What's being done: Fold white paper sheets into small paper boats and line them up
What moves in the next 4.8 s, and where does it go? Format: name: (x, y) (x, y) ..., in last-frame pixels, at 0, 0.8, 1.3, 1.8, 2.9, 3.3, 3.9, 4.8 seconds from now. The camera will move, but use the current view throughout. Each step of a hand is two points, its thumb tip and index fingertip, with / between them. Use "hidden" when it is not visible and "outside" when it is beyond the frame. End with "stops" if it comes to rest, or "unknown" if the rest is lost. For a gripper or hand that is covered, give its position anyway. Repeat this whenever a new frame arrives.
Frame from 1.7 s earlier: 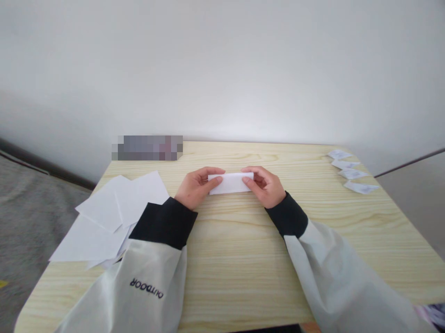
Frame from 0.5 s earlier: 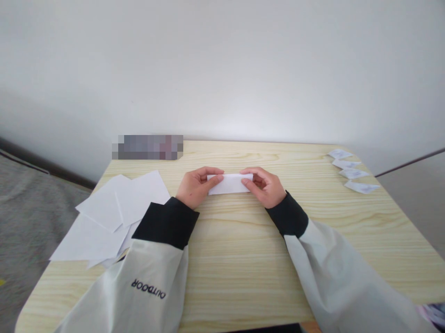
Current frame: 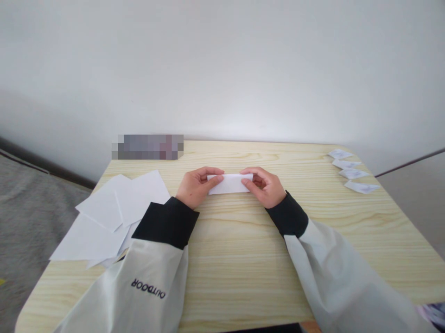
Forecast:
folded white paper sheet: (230, 184) (231, 184) (230, 184) (230, 185) (235, 191) (237, 191) (236, 197) (237, 199)
left hand: (227, 177)/(224, 175) (227, 177)/(223, 175) (227, 177)/(224, 176) (227, 177)/(223, 176) (234, 183)/(233, 181) (236, 183)/(235, 184) (236, 187)/(234, 191) (237, 190)/(233, 191)
right hand: (243, 182)/(240, 175) (243, 182)/(240, 175) (243, 182)/(240, 176) (243, 183)/(239, 176) (239, 184)/(239, 184) (240, 184)/(239, 187) (239, 189)/(240, 191) (237, 191)/(239, 192)

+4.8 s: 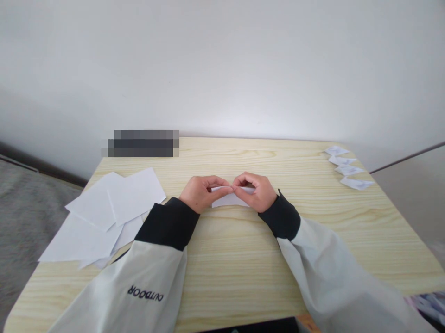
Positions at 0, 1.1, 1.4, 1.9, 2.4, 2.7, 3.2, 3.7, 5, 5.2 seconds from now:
folded white paper sheet: (232, 197) (222, 190) (225, 190) (238, 190) (234, 196) (228, 187) (225, 187) stops
left hand: (232, 188)/(229, 190) (214, 178)/(213, 182) (219, 180)/(217, 184) (219, 184)/(219, 187) (224, 184)/(223, 185) (221, 181)/(221, 184) (220, 184)/(221, 178) (218, 183)/(224, 182) (211, 183)/(226, 182) (210, 183)/(227, 180)
right hand: (233, 189)/(235, 190) (248, 188)/(251, 190) (245, 180)/(240, 182) (242, 182)/(241, 186) (237, 187)/(237, 192) (235, 181)/(240, 179) (237, 178)/(239, 176) (240, 189)/(230, 183) (239, 190)/(227, 188) (239, 190)/(227, 188)

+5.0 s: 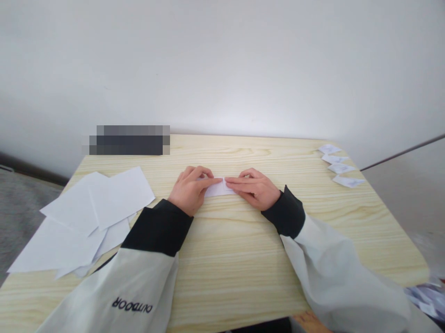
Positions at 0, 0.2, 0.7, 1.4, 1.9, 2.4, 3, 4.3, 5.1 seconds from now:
folded white paper sheet: (220, 188) (220, 188) (222, 188) (223, 186) (218, 191) (213, 186) (218, 195) (226, 195) (228, 184)
left hand: (206, 182)/(222, 181) (206, 182)/(223, 179) (214, 184)/(221, 180) (223, 184)/(222, 177) (223, 180)/(222, 180) (216, 175)/(215, 178) (224, 183)/(224, 186) (220, 184)/(224, 181) (215, 182)/(220, 180)
right hand: (236, 190)/(224, 187) (236, 190)/(224, 187) (239, 191)/(226, 188) (237, 186)/(233, 185) (226, 180)/(225, 185) (237, 182)/(239, 189) (228, 186)/(228, 191) (238, 177)/(238, 182) (237, 179)/(234, 169)

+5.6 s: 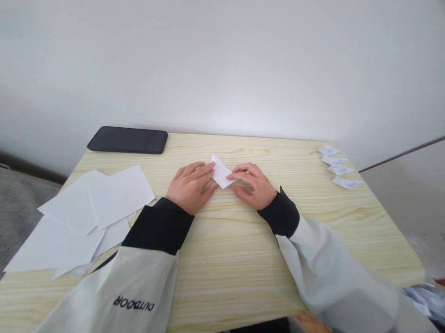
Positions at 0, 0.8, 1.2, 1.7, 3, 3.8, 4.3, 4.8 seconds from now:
left hand: (216, 183)/(216, 172) (220, 191)/(227, 184) (222, 193)/(228, 186) (222, 194)/(233, 185) (223, 195)/(232, 188) stops
right hand: (236, 187)/(228, 181) (236, 176)/(239, 179) (235, 176)/(239, 178) (235, 178)/(240, 179) (234, 177)/(240, 178) (243, 180)/(239, 169) (239, 179)/(240, 169) (238, 180)/(238, 169)

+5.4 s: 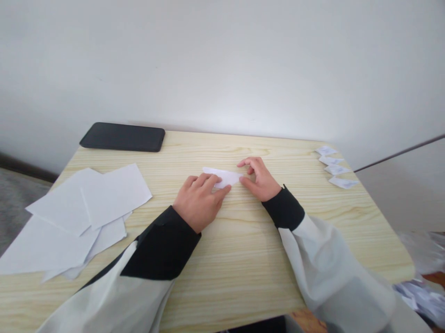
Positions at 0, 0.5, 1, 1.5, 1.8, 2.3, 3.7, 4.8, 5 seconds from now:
folded white paper sheet: (222, 178) (223, 177) (225, 179) (223, 182) (223, 181) (222, 182) (222, 186) stops
left hand: (222, 194)/(230, 189) (222, 194)/(227, 191) (222, 190)/(229, 187) (217, 183)/(216, 172) (215, 182)/(217, 170) (215, 182)/(217, 172) (213, 179)/(216, 179) (211, 188)/(216, 187) (209, 190)/(216, 187)
right hand: (239, 179)/(237, 168) (241, 180)/(236, 166) (231, 181)/(232, 170) (230, 182)/(229, 173) (229, 182)/(228, 171) (228, 183)/(227, 176) (229, 182)/(226, 180) (233, 186)/(225, 185) (234, 188)/(226, 184)

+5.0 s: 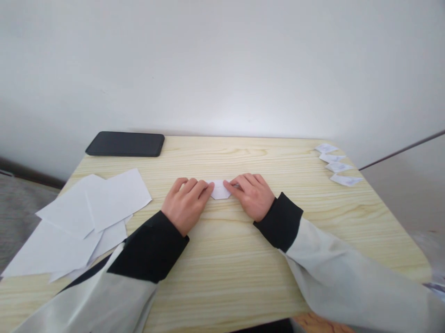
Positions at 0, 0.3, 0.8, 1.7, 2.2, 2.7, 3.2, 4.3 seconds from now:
left hand: (207, 192)/(214, 189) (205, 193)/(215, 186) (201, 197)/(211, 190) (198, 198)/(207, 192) (206, 195)/(206, 191) (212, 181)/(213, 180) (215, 187)/(216, 181) (218, 185)/(215, 174)
right hand: (232, 189)/(224, 186) (238, 188)/(228, 187) (241, 188)/(232, 187) (244, 188)/(233, 186) (240, 191)/(233, 187) (229, 181)/(229, 181) (227, 185)/(228, 184) (229, 185)/(231, 173)

